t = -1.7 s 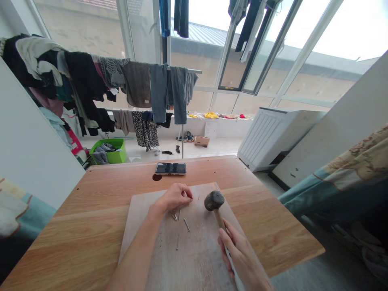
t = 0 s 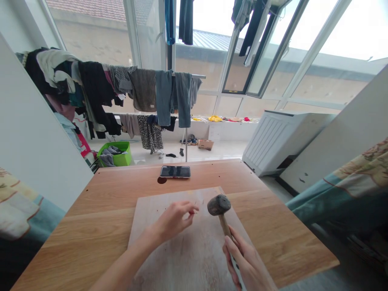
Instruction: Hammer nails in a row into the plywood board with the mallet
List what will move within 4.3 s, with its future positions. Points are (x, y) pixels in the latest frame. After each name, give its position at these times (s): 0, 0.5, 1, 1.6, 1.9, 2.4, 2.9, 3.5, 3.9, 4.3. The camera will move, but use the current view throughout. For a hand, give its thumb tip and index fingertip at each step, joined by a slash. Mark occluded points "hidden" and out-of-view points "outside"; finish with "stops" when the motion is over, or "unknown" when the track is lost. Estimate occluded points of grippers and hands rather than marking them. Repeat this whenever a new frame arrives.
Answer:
rubber mallet: (226, 229) (221, 227) (204, 219) (201, 218) (200, 218) (209, 223) (210, 223) (199, 220) (192, 219) (194, 221)
steel nail: (196, 211) (186, 202) (186, 202) (186, 202) (185, 203) (186, 204) (186, 205) hidden hidden hidden
steel nail: hidden hidden hidden hidden hidden (187, 212) (178, 202) (177, 205) (177, 202) hidden
left hand: (191, 214)/(196, 214) (187, 203)/(188, 204) (186, 204)/(189, 202) (185, 205)/(190, 199) (185, 205)/(190, 197) (184, 220)/(190, 216) (176, 201)/(180, 200) (178, 205)/(180, 205) (178, 205)/(181, 199) (175, 216)/(179, 206)
right hand: (221, 235)/(217, 231) (217, 234)/(213, 232) (200, 223)/(196, 217) (198, 222)/(195, 213) (196, 223)/(194, 214) (205, 227)/(201, 219) (205, 226)/(202, 219) (195, 223)/(192, 218) (187, 224)/(185, 215) (189, 226)/(186, 218)

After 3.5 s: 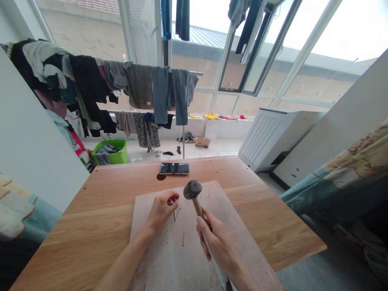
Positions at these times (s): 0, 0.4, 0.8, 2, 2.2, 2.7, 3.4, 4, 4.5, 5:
rubber mallet: (200, 213) (193, 212) (195, 215) (199, 218) (197, 218) (188, 217) (193, 217) (196, 215) (195, 217) (178, 218)
steel nail: hidden hidden hidden (178, 213) (178, 213) (178, 213) (178, 213) (172, 200) (163, 202) (163, 202)
left hand: (179, 199)/(181, 200) (178, 200)/(181, 194) (176, 210)/(179, 200) (170, 202)/(171, 204) (170, 202)/(171, 205) (170, 203)/(172, 206) (174, 208)/(177, 206) (169, 203)/(174, 202) (162, 202)/(166, 201) (163, 203)/(166, 198)
right hand: (196, 215)/(193, 211) (189, 217)/(186, 209) (191, 219)/(187, 212) (195, 222)/(192, 216) (193, 221)/(190, 217) (186, 222)/(180, 220) (191, 221)/(185, 208) (193, 219)/(188, 211) (192, 219)/(188, 209) (175, 221)/(170, 212)

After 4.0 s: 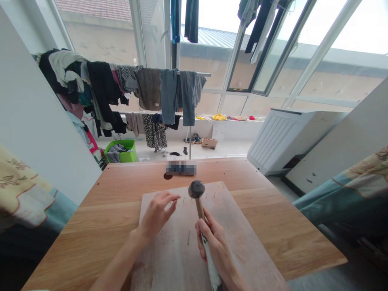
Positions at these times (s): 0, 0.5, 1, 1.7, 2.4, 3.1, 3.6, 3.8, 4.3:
rubber mallet: (201, 215) (200, 217) (183, 217) (179, 219) (221, 225) (205, 226) (200, 226) (191, 222) (174, 220)
steel nail: (178, 199) (170, 201) stops
steel nail: (189, 238) (189, 238) hidden hidden hidden (161, 203) stops
left hand: (175, 202)/(180, 201) (168, 200)/(172, 200) (169, 201)/(172, 197) (167, 205)/(172, 197) unknown
right hand: (199, 219)/(194, 211) (197, 219)/(193, 209) (180, 220)/(175, 211) (176, 222)/(171, 213) (219, 225)/(211, 216) (203, 228)/(198, 217) (197, 228)/(193, 219) (185, 224)/(184, 216) (168, 224)/(167, 216)

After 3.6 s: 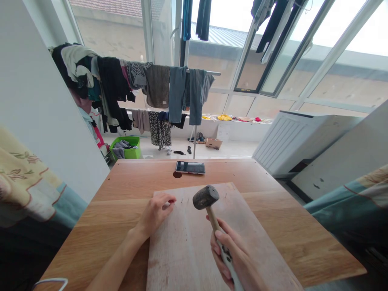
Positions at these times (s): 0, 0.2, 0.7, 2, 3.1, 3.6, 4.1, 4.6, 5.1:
rubber mallet: (215, 226) (206, 221) (188, 218) (240, 241) stops
plywood board: (210, 237) (210, 237) (210, 237) (223, 240) (260, 241) (214, 236) (214, 226) stops
steel nail: (226, 196) (226, 196) (226, 196) (226, 196) (226, 196) (226, 196) (233, 188) hidden hidden
steel nail: (204, 198) (204, 198) (204, 198) (204, 198) (204, 198) (204, 198) (204, 198) (204, 198) (211, 191)
steel nail: (188, 201) (188, 201) (188, 201) (188, 201) (188, 201) (188, 201) (188, 201) (188, 201) (197, 196)
steel nail: (181, 202) (181, 202) (181, 202) (181, 202) (181, 202) (181, 202) (181, 202) (190, 197) hidden
steel nail: (175, 200) (174, 201) (172, 200) (188, 201) (188, 201) (188, 201) (186, 198) hidden hidden
left hand: (171, 202)/(176, 203) (172, 203)/(176, 197) (170, 203)/(175, 195) (182, 275)/(189, 256) (224, 255)/(223, 242) unknown
right hand: (214, 227)/(207, 219) (202, 223)/(198, 215) (183, 222)/(180, 214) (284, 268)/(274, 246) (325, 268)/(321, 251) (277, 236)/(268, 226) (231, 190)/(227, 192) (221, 193)/(219, 198) (208, 194)/(207, 199)

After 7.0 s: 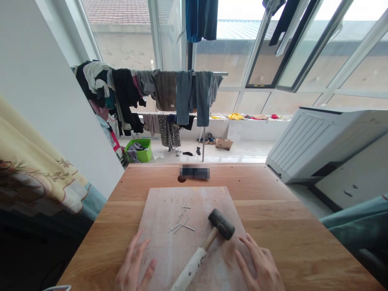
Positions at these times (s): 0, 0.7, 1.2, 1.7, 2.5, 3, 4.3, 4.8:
rubber mallet: (206, 245) (206, 245) (206, 245) (240, 237) (246, 233) (247, 220) (242, 224) (242, 225)
plywood board: (189, 238) (159, 231) (196, 221) stops
steel nail: (186, 208) (186, 208) (186, 208) (199, 202) (222, 197) stops
steel nail: hidden hidden hidden hidden hidden hidden (209, 210) (213, 199)
left hand: (147, 258)/(148, 240) (113, 254)/(114, 241) (181, 218)/(184, 211) (189, 206)/(197, 206) (220, 198)/(226, 197) (223, 197)/(226, 195) (204, 213)/(209, 217) (206, 204)/(213, 206)
right hand: (238, 253)/(239, 237) (210, 243)/(207, 231) (228, 251)/(223, 235) (240, 240)/(239, 242) (242, 233)/(237, 224) (241, 216)/(236, 213) (238, 221)/(233, 219) (238, 221)/(233, 218)

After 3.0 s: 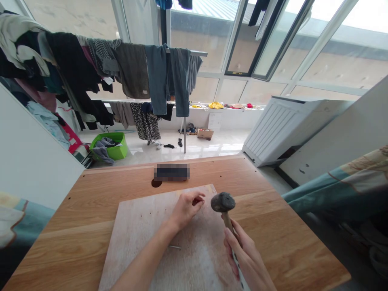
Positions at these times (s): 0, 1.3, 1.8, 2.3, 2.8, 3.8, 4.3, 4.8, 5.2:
rubber mallet: (229, 227) (225, 230) (225, 231) (224, 230) (224, 230) (208, 222) (224, 233) (224, 234) (219, 235)
steel nail: hidden (188, 222) (192, 207) (193, 200) (194, 201) (192, 202) stops
steel nail: (175, 247) (175, 247) (175, 247) (175, 247) (175, 247) (175, 247) (180, 246) (186, 205) (183, 203)
left hand: (203, 202)/(207, 199) (182, 226)/(188, 231) (185, 213)/(193, 214) (192, 201)/(196, 201) (191, 204)/(196, 205) (189, 204)/(196, 198) (178, 251)/(184, 250) (184, 209)/(190, 209) (183, 204)/(185, 205)
right hand: (224, 227)/(218, 219) (220, 232)/(215, 226) (220, 232)/(215, 224) (220, 232)/(215, 223) (220, 232)/(215, 223) (202, 222)/(199, 213) (217, 237)/(212, 227) (219, 238)/(213, 229) (215, 238)/(210, 230)

